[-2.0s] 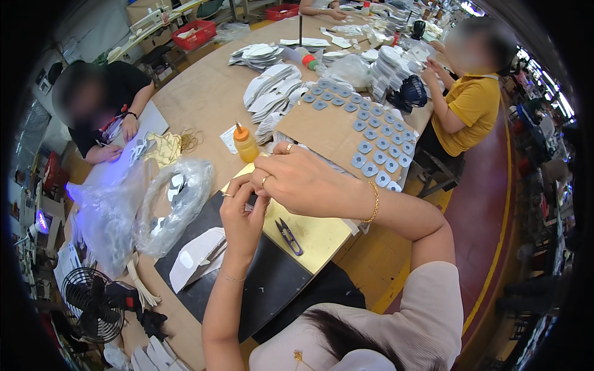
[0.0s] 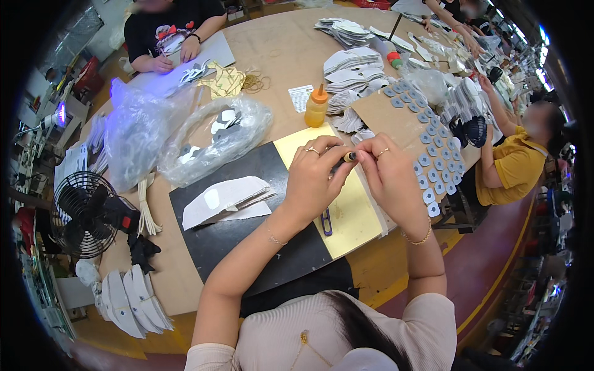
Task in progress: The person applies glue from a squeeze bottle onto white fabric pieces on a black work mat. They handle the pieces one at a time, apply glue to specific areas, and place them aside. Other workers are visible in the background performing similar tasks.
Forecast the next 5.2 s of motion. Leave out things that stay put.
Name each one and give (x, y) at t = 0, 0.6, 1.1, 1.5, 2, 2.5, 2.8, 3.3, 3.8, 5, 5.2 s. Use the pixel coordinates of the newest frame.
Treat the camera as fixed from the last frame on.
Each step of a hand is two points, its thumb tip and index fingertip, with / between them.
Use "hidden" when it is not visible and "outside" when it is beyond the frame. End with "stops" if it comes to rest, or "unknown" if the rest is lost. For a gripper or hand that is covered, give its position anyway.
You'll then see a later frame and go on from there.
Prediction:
glue squeeze bottle with red band and blue cap: (336, 163) (342, 161) (345, 165) (328, 151) (332, 158) (329, 153) (305, 148) (360, 154) (378, 152) (390, 99) (377, 99)
left hand: (352, 165)/(348, 154) (355, 172)/(355, 161) (355, 178)/(357, 167) (338, 158)/(340, 146) (346, 171)/(351, 158) (342, 160)/(344, 147) (311, 122)/(305, 114) (291, 161)/(312, 157) (215, 214)/(211, 208) (208, 203)/(203, 193) (205, 204)/(201, 194)
right hand: (360, 154)/(361, 153) (370, 167)/(376, 166) (383, 174)/(386, 176) (379, 200)/(382, 199) (357, 161)/(357, 155) (387, 138)/(391, 147) (351, 195)/(351, 196) (333, 172)/(343, 120) (383, 186)/(369, 118) (406, 111)/(384, 72) (386, 114)/(369, 85)

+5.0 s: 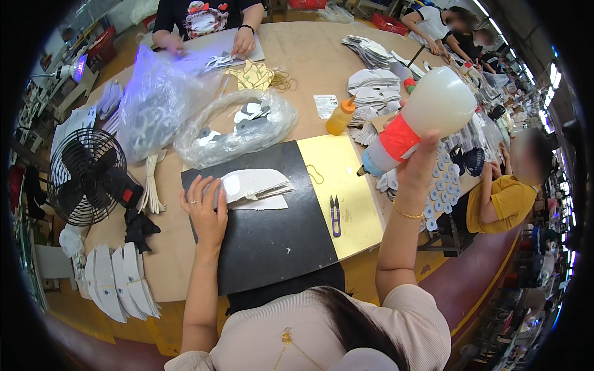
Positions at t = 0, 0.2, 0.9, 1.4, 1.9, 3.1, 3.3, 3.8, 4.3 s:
glue squeeze bottle with red band and blue cap: (418, 122) (409, 121) (325, 142) (375, 148) (374, 163) (379, 143) (370, 138) (366, 132) (343, 145)
white curved fabric piece with patch: (243, 184) (243, 184) (243, 184) (243, 184) (241, 187) (241, 187) (241, 190) (241, 207) (277, 226)
left hand: (221, 193)/(217, 182) (218, 194)/(216, 183) (202, 196)/(204, 186) (192, 178)/(199, 178) (214, 186)/(210, 192) (234, 202)/(220, 187) (234, 203)/(218, 194) (246, 216)/(242, 199) (279, 239)/(283, 214)
right hand: (434, 134)/(413, 99) (418, 134)/(400, 108) (300, 157)/(336, 122) (333, 178)/(352, 138) (333, 191)/(353, 155) (406, 141)/(375, 125) (400, 128)/(368, 119) (397, 120)/(358, 113) (339, 178)/(326, 124)

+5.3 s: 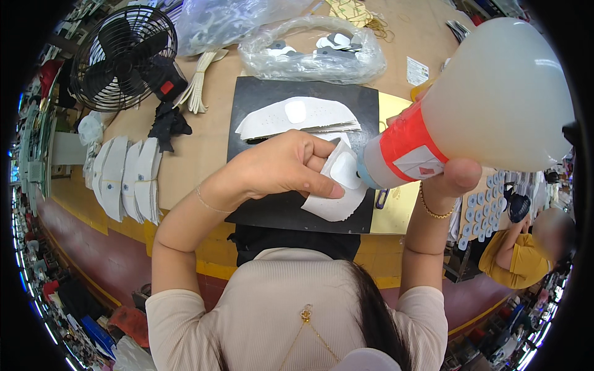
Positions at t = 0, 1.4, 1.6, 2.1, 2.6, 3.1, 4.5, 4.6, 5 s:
glue squeeze bottle with red band and blue cap: (459, 121) (453, 128) (460, 124) (473, 143) (453, 118) (476, 124) (459, 129) stops
white curved fabric piece with patch: (340, 181) (337, 201) (338, 197) (339, 181) (341, 191) (257, 87) (225, 94) stops
left hand: (338, 198)/(352, 175) (342, 203)/(356, 179) (341, 197)/(353, 174) (333, 192)/(350, 163) (339, 195)/(351, 172) (243, 97)/(250, 65) (284, 121)/(284, 105) stops
right hand: (428, 152)/(430, 87) (434, 175)/(425, 91) (434, 176)/(418, 90) (486, 213)/(452, 101) (429, 141)/(417, 100) (494, 138)/(480, 100) (481, 141)/(446, 106) stops

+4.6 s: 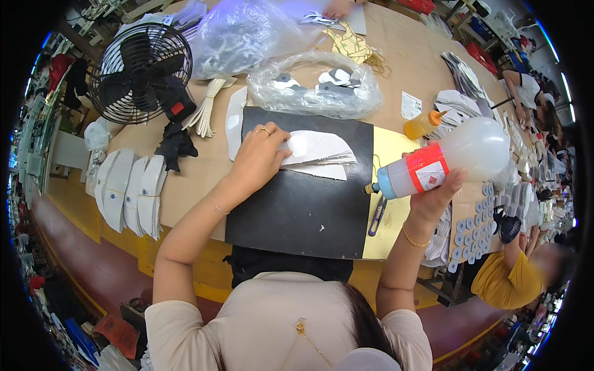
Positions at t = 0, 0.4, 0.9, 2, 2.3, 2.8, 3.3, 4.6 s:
glue squeeze bottle with red band and blue cap: (444, 162) (441, 162) (425, 155) (421, 139) (416, 135) (410, 139) (477, 162) (468, 171)
white curved fabric piece with patch: (305, 146) (303, 147) (321, 186) (324, 209) (324, 207) (320, 210) (284, 180) (264, 110)
left hand: (287, 152)/(287, 135) (286, 152)/(285, 133) (324, 196)/(330, 176) (331, 207)/(342, 194) (330, 207)/(341, 192) (326, 206)/(339, 188) (279, 195)/(291, 149) (294, 153)/(290, 132)
right hand: (464, 171)/(434, 140) (464, 172)/(433, 140) (416, 168)/(416, 136) (370, 175)/(392, 136) (357, 170)/(374, 141) (343, 176)/(363, 142) (495, 183)/(472, 125) (493, 189)/(470, 141)

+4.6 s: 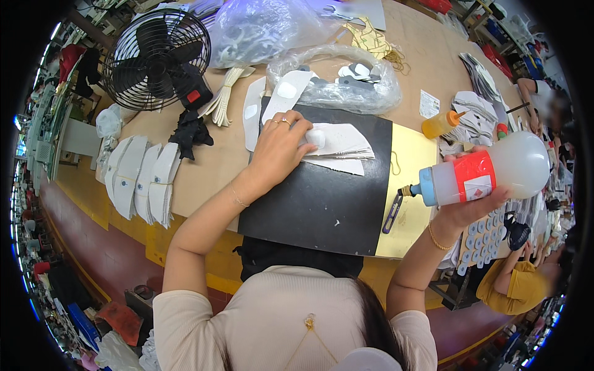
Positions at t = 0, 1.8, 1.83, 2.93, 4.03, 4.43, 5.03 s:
glue squeeze bottle with red band and blue cap: (485, 173) (449, 146) (445, 147) (482, 170) (491, 167) (493, 177) (472, 161)
white curved fabric piece with patch: (323, 139) (334, 218) (334, 218) (348, 207) (369, 148) (338, 82) (337, 87)
left hand: (312, 146)/(309, 124) (343, 214)/(355, 195) (341, 215)/(354, 196) (338, 211)/(354, 187) (366, 146)/(371, 119) (322, 91)/(314, 72) (308, 149)/(303, 127)
right hand: (508, 194)/(488, 144) (388, 175)/(412, 141) (387, 176)/(412, 142) (484, 199)/(471, 130) (510, 193)/(482, 139) (510, 202)/(486, 146) (490, 185)/(464, 134)

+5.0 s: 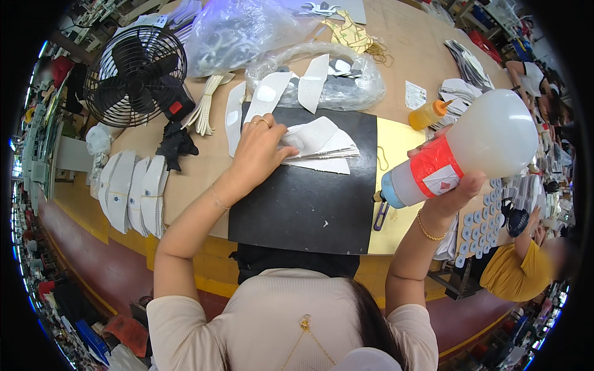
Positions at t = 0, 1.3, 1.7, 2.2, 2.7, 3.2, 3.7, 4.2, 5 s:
glue squeeze bottle with red band and blue cap: (459, 153) (438, 137) (431, 138) (434, 143) (448, 148) (450, 147) (490, 183) (476, 178) (438, 139)
white curved fabric piece with patch: (306, 138) (320, 201) (322, 210) (323, 209) (326, 203) (330, 209) (374, 104) (356, 78) (356, 78)
white curved fabric piece with patch: hidden (299, 140) (299, 140) (299, 140) (299, 140) (299, 140) (299, 140) (310, 142) (320, 202)
left hand: (291, 150)/(284, 129) (326, 213)/(341, 189) (329, 215)/(346, 192) (327, 211)/(343, 185) (329, 210)/(345, 187) (330, 216)/(348, 190) (373, 107)/(375, 81) (303, 143)/(300, 123) (327, 202)/(338, 178)
right hand: (479, 178)/(450, 124) (407, 171)/(410, 132) (394, 165)/(405, 124) (394, 172)/(407, 128) (416, 183)/(411, 138) (426, 180)/(422, 125) (515, 207)/(481, 149) (501, 201)/(465, 146) (403, 158)/(412, 122)

